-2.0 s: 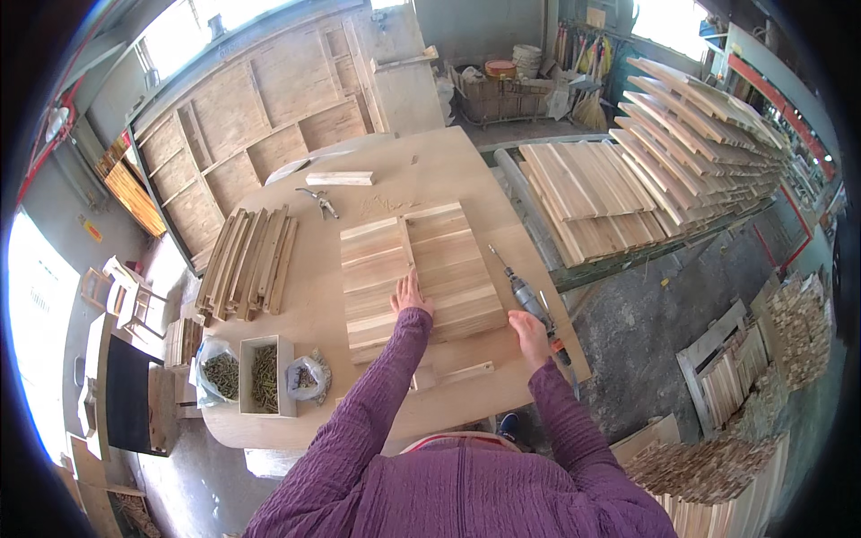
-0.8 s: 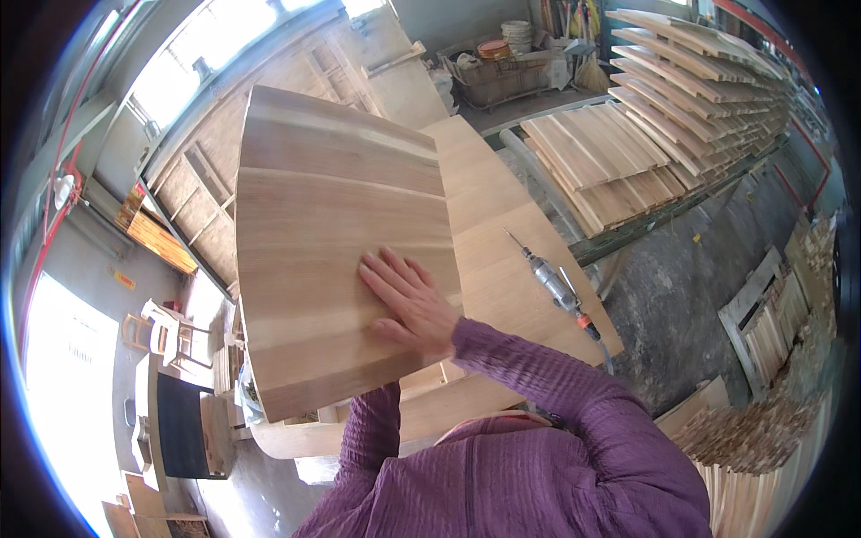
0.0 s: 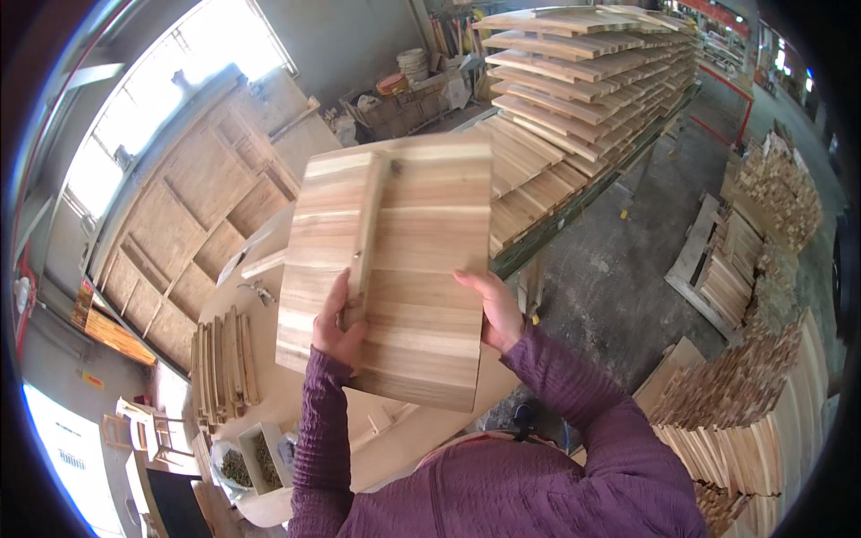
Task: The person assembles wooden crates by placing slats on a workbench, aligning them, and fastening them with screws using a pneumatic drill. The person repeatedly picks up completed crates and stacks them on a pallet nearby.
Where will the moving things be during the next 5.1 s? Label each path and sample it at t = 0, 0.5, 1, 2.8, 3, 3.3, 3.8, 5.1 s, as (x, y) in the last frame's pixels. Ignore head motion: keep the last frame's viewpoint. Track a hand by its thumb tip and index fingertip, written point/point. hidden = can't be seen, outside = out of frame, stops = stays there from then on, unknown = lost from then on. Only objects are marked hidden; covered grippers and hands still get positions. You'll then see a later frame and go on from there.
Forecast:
wooden panel with attached batten: (390, 269) (490, 204) (506, 178) (503, 168) stops
left hand: (356, 324)/(339, 271) (366, 358)/(374, 342) (375, 395)/(381, 381) (413, 406)/(416, 394) (444, 411)/(450, 397) (467, 440)/(482, 423) (457, 430)/(470, 417) (481, 423)/(495, 402)
right hand: (465, 271)/(445, 264) (540, 224)/(532, 221) (544, 192)/(538, 194) (569, 252)/(560, 253) (565, 359)/(567, 361) (549, 477)/(556, 483) (536, 527)/(533, 528) outside

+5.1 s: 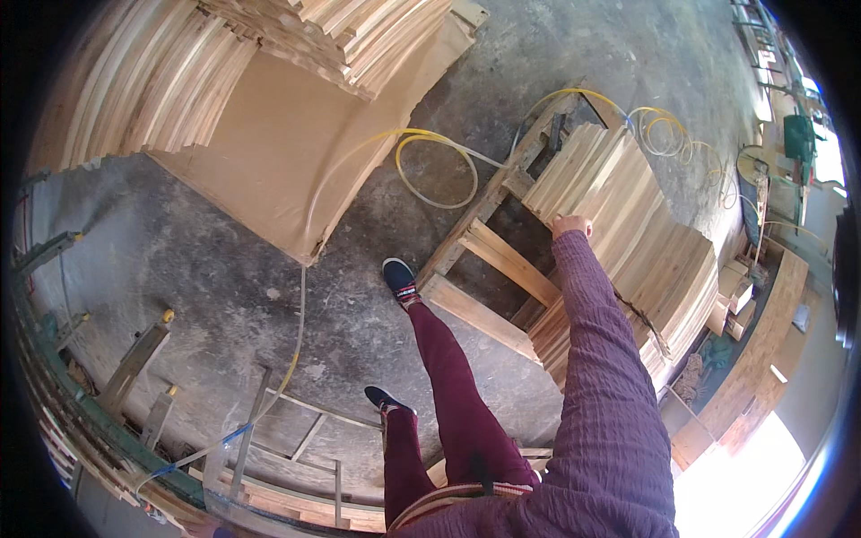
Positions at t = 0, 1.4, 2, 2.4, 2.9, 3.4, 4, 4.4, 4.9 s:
knotty wooden panel: (622, 222) (664, 301) hidden outside outside outside outside outside (241, 535)
left hand: (189, 499)/(166, 500) (203, 515)/(177, 515) (251, 534)/(232, 529) outside outside outside outside/(302, 537) outside outside
right hand: (561, 228)/(565, 229) (689, 303)/(687, 311) outside outside outside (190, 526)/(186, 518) (186, 515)/(180, 509) (188, 516)/(178, 514) (123, 467)/(143, 482)

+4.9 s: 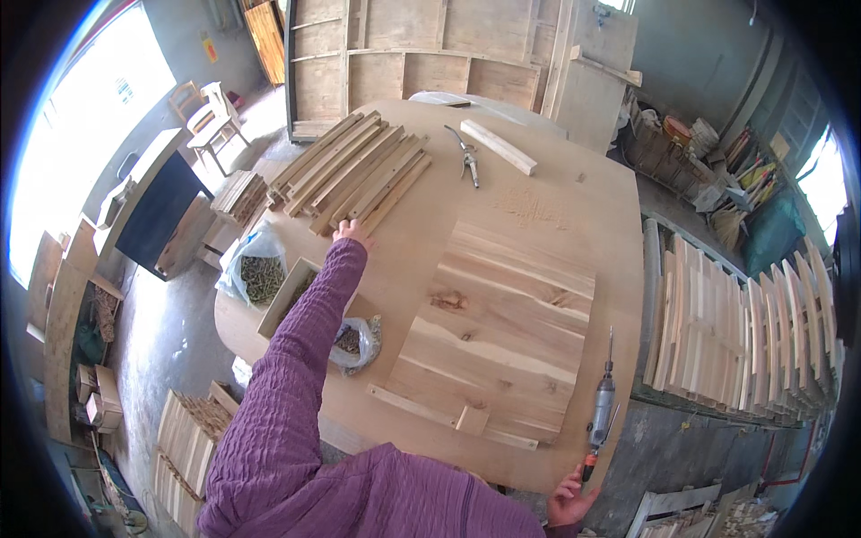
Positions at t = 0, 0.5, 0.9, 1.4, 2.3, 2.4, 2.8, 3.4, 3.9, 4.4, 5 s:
wooden slat with holes: (398, 194) (405, 216) (412, 236) (515, 311) (511, 332) (512, 331) (509, 333) (507, 341) stops
pneumatic drill with air hose: (603, 409) (603, 412) (666, 466) (661, 431) (670, 424) (671, 424) (667, 418) (659, 435) (669, 436) stops
handful of brass screws: hidden hidden hidden hidden hidden hidden hidden hidden (321, 287) (304, 298) (322, 298)
left hand: (371, 241)/(359, 221) (380, 264)/(374, 257) (421, 256)/(396, 233) (506, 338)/(509, 297) (508, 358)/(512, 323) (508, 359)/(512, 323) (501, 361)/(503, 325) (325, 301)/(322, 284) (327, 294)/(322, 286) (301, 287)/(304, 287) (319, 285)/(328, 278)
right hand: (597, 480)/(584, 463) (619, 488)/(615, 470) (756, 480)/(726, 499) (694, 408)/(699, 404) (657, 411)/(665, 405) (657, 411)/(666, 403) (653, 407)/(661, 400) (682, 434)/(669, 408) (688, 433)/(674, 411) (688, 421)/(673, 404) (676, 429)/(667, 408)

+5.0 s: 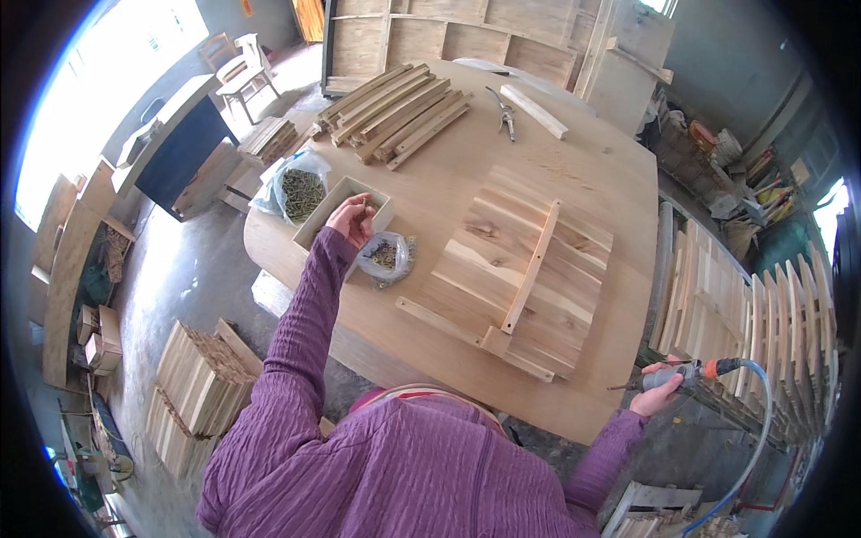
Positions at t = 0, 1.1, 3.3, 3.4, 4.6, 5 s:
pneumatic drill with air hose: (673, 377) (646, 408) (653, 393) (652, 389) (603, 366) (591, 308)
handful of brass screws: (361, 213) (506, 323) hidden hidden hidden hidden
left hand: (359, 199)/(369, 194) (519, 313)/(517, 317) (425, 264)/(428, 260) (444, 275)/(447, 272) (502, 326)/(513, 317) (498, 332)/(517, 318)
right hand: (683, 374)/(674, 357) (665, 464)/(661, 376) (659, 458)/(665, 352) (656, 457)/(660, 350) (613, 418)/(588, 320) (598, 329)/(570, 277)

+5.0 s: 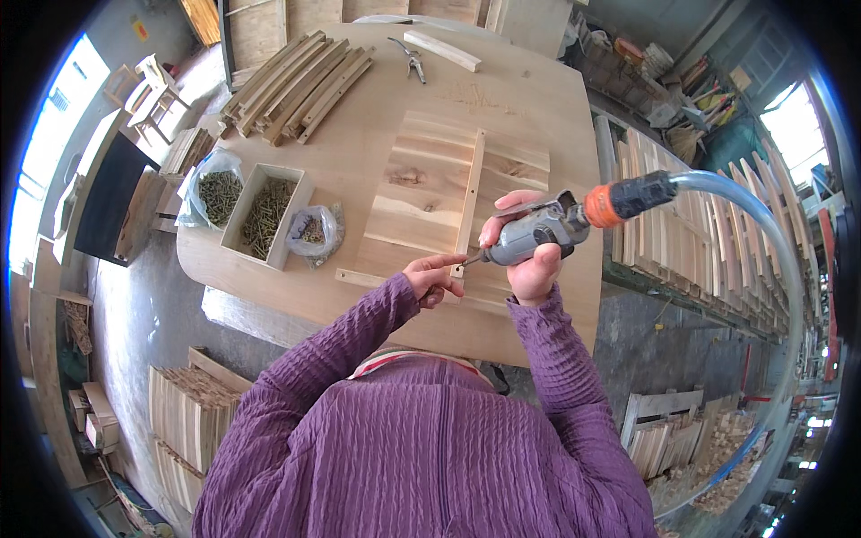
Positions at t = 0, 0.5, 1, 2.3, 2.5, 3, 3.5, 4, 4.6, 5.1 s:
pneumatic drill with air hose: (535, 233) (507, 222) (503, 227) (496, 233) (506, 231) (467, 312) (408, 324) (441, 317) (585, 339) (631, 312)
handful of brass screws: hidden hidden hidden hidden (415, 245) (382, 270) (361, 273) hidden hidden hidden
left hand: (448, 281)/(465, 260) (456, 237)/(452, 209) (471, 230)/(465, 192) (441, 206)/(439, 199) (417, 231)/(420, 225) (380, 258)/(378, 257) (354, 258)/(357, 257) (333, 248)/(339, 244) (323, 227)/(321, 225) (308, 216)/(308, 217)
right hand: (548, 254)/(505, 204) (511, 235)/(481, 205) (510, 246)/(479, 209) (496, 245)/(471, 210) (507, 241)/(486, 212) (509, 390)/(447, 250) (444, 405)/(391, 270) (482, 413)/(441, 262) (601, 417)/(590, 286) (642, 382)/(630, 268)

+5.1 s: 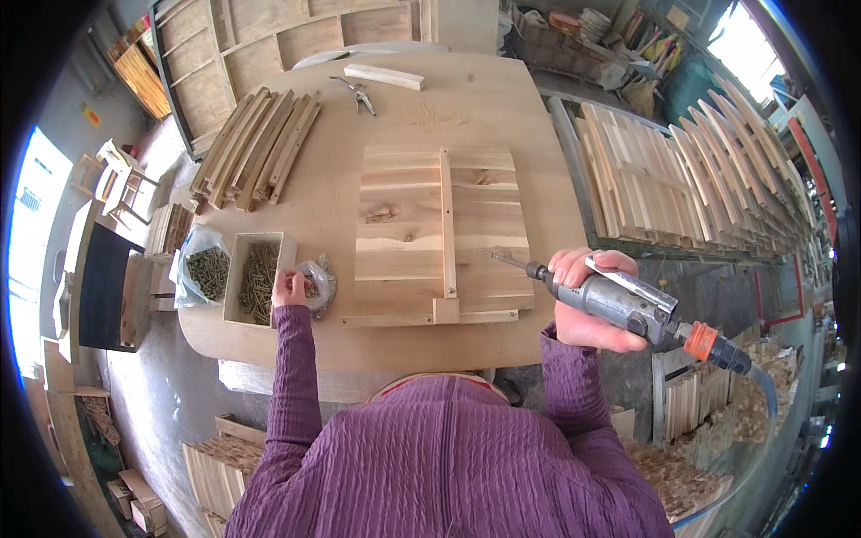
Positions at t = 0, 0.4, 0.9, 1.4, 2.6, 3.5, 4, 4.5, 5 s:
pneumatic drill with air hose: (616, 300) (580, 262) (573, 254) (567, 247) (530, 206) (482, 157) (477, 156) (518, 276) (540, 301)
handful of brass screws: hidden hidden hidden hidden hidden hidden (438, 284) (422, 277) (425, 292)
left hand: (303, 271)/(303, 271) (382, 245)/(389, 243) (426, 263)/(427, 255) (445, 284)/(442, 278) (463, 235)/(465, 218) (432, 259)/(439, 254) (435, 272)/(438, 271) (415, 268)/(421, 271) (421, 278)/(426, 282)
right hand: (641, 361)/(607, 259) (613, 319)/(565, 221) unknown

